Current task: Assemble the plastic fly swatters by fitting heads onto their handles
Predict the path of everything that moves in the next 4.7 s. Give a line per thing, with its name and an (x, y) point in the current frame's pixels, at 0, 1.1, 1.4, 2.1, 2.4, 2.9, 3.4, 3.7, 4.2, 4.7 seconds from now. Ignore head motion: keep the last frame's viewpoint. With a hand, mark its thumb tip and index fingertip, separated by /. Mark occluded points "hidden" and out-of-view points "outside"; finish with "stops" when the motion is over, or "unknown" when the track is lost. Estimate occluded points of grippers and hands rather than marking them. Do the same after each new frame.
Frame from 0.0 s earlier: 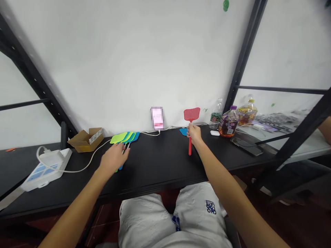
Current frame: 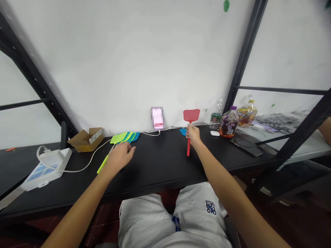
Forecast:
red fly swatter head: (191, 115) (195, 123) (202, 121) (155, 137) (153, 136) (151, 134) (147, 138) stops
red handle grip: (188, 147) (170, 141) (158, 139) (144, 133) (142, 133) (138, 132) (133, 134) stops
metal swatter rod: (190, 130) (181, 134) (187, 138) (176, 149) (175, 148) (174, 147) (183, 150) (184, 148) (183, 148) (178, 149)
left hand: (134, 148)/(130, 151) (168, 144)/(168, 149) (157, 142)/(158, 144) (153, 132)/(149, 136) (151, 133)/(148, 135) (147, 132)/(142, 135) (144, 134)/(139, 137) stops
right hand: (188, 122)/(188, 128) (187, 124)/(182, 130) (195, 123)/(191, 129) (166, 144)/(170, 146) (164, 142)/(170, 146) (162, 140)/(172, 147) (169, 131)/(176, 140) (178, 125)/(181, 135) (178, 128)/(181, 135) (164, 143)/(168, 147)

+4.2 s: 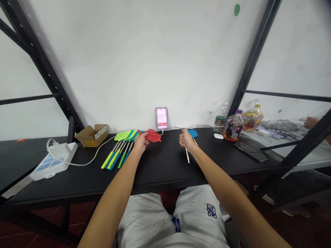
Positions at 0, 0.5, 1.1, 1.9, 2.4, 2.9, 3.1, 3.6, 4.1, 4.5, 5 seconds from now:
red fly swatter head: (153, 136) (154, 135) (157, 136) (158, 136) (160, 137) (189, 119) (200, 122) (203, 122) (194, 124) (188, 124) (131, 118)
red handle grip: (139, 132) (140, 132) (143, 133) (144, 132) (146, 133) (159, 135) (162, 140) (163, 141) (166, 142) (166, 141) (109, 144)
metal swatter rod: (186, 149) (181, 150) (177, 148) (178, 149) (179, 150) (180, 141) (179, 134) (179, 134) (175, 135) (173, 137) (119, 134)
left hand: (149, 133)/(144, 135) (149, 132)/(143, 136) (152, 132)/(147, 136) (154, 133)/(149, 137) (157, 134)/(152, 138) (161, 135)/(157, 142) (165, 140)/(160, 146) (166, 143)/(162, 147) (169, 142)/(166, 147) (170, 143)/(167, 146) (118, 143)/(116, 149)
right hand: (182, 129)/(184, 136) (167, 142)/(171, 147) (166, 143)/(167, 148) (167, 143)/(167, 149) (166, 143)/(167, 148) (183, 126)/(181, 133) (188, 124)/(186, 130) (189, 124)/(187, 130) (180, 126)/(177, 133) (172, 132)/(170, 136) (193, 141)/(195, 138)

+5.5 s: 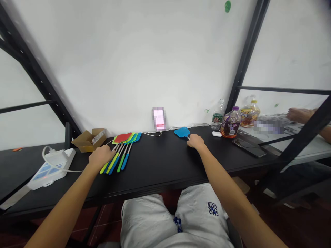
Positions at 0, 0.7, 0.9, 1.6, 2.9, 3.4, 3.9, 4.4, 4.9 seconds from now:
blue fly swatter head: (182, 132) (163, 142) (163, 143) (160, 141) (158, 142) (159, 141) (159, 140) (164, 124) (194, 123)
blue handle grip: (201, 150) (204, 147) (205, 150) (203, 152) (202, 152) (201, 152) (200, 151) (186, 150) (173, 148)
metal swatter rod: (189, 139) (180, 144) (179, 145) (178, 145) (177, 144) (177, 145) (178, 144) (184, 135) (186, 137)
left hand: (115, 152)/(110, 155) (156, 137)/(153, 141) (159, 140)/(156, 141) (157, 140)/(155, 141) (156, 140)/(154, 141) (156, 140)/(155, 140) (158, 139)/(158, 138) (173, 151)/(170, 145) (172, 151)/(171, 152)
right hand: (189, 143)/(190, 140) (175, 144)/(177, 147) (174, 146)/(174, 148) (171, 143)/(173, 148) (173, 145)/(174, 147) (172, 146)/(174, 148) (172, 144)/(175, 147) (179, 129)/(185, 136) (193, 122)/(192, 132)

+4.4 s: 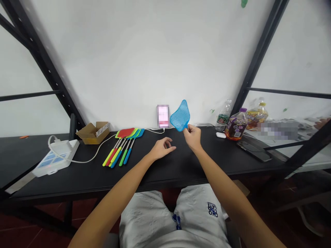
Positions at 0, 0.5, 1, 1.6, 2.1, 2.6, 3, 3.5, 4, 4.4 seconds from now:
blue fly swatter head: (180, 116) (212, 118) (224, 120) (199, 112) (202, 118) (206, 123) (197, 123) (194, 122) (193, 120) (192, 120)
blue handle grip: (191, 148) (178, 146) (173, 143) (156, 134) (161, 136) (165, 140) stops
metal swatter rod: (190, 133) (191, 136) (193, 136) (188, 140) (184, 137) (180, 133) (178, 135) (176, 136) stops
left hand: (176, 148)/(173, 142) (175, 149)/(173, 150) (170, 147)/(168, 148) (157, 141)/(157, 139) (162, 138)/(160, 143) (167, 141)/(163, 147) (169, 143)/(166, 148) (170, 144)/(168, 147) (169, 142)/(167, 147) (168, 142)/(165, 148)
right hand: (184, 127)/(190, 135) (198, 121)/(197, 132) (206, 121)/(205, 130) (190, 125)/(188, 132) unknown

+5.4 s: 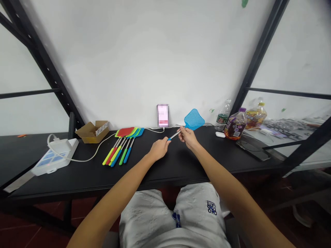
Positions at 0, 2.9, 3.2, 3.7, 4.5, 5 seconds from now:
red fly swatter head: (126, 132) (126, 132) (139, 130) (143, 133) (132, 132) (147, 136)
blue fly swatter head: (194, 120) (126, 130) (129, 129) (135, 131) (136, 136) (139, 137)
blue handle grip: (169, 140) hidden hidden hidden (89, 160) (104, 159)
bunch of colorful fly swatters: (125, 145) hidden (125, 143) (121, 145) (116, 144) (115, 147)
right hand: (181, 126)/(179, 131) (174, 138)/(175, 143) stops

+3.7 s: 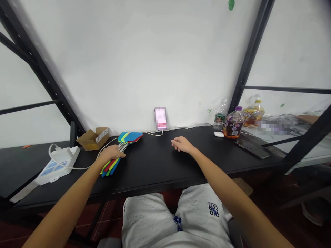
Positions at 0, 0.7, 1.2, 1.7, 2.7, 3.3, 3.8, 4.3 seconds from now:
red fly swatter head: (137, 139) (125, 139) (137, 143) stops
red handle grip: (106, 167) hidden hidden (117, 165) stops
blue fly swatter head: (133, 136) (134, 141) (137, 142) (158, 135) (179, 130) (182, 138) (188, 137) (188, 137)
blue handle grip: hidden (90, 168) (103, 166) (118, 164) hidden hidden hidden (170, 142)
metal swatter rod: hidden hidden hidden (145, 144) (169, 139) (171, 143) (174, 142) (180, 135)
bunch of colorful fly swatters: (120, 151) (114, 150) (113, 154) stops
left hand: (124, 156)/(118, 153) (122, 155)/(117, 154) (121, 152)/(119, 153) (142, 149)/(141, 148) unknown
right hand: (172, 141)/(173, 147) (172, 142)/(173, 147) (171, 142)/(173, 147) (172, 134)/(172, 144) (177, 130)/(179, 135) (186, 132)/(189, 132) (172, 137)/(176, 144) (178, 128)/(177, 136)

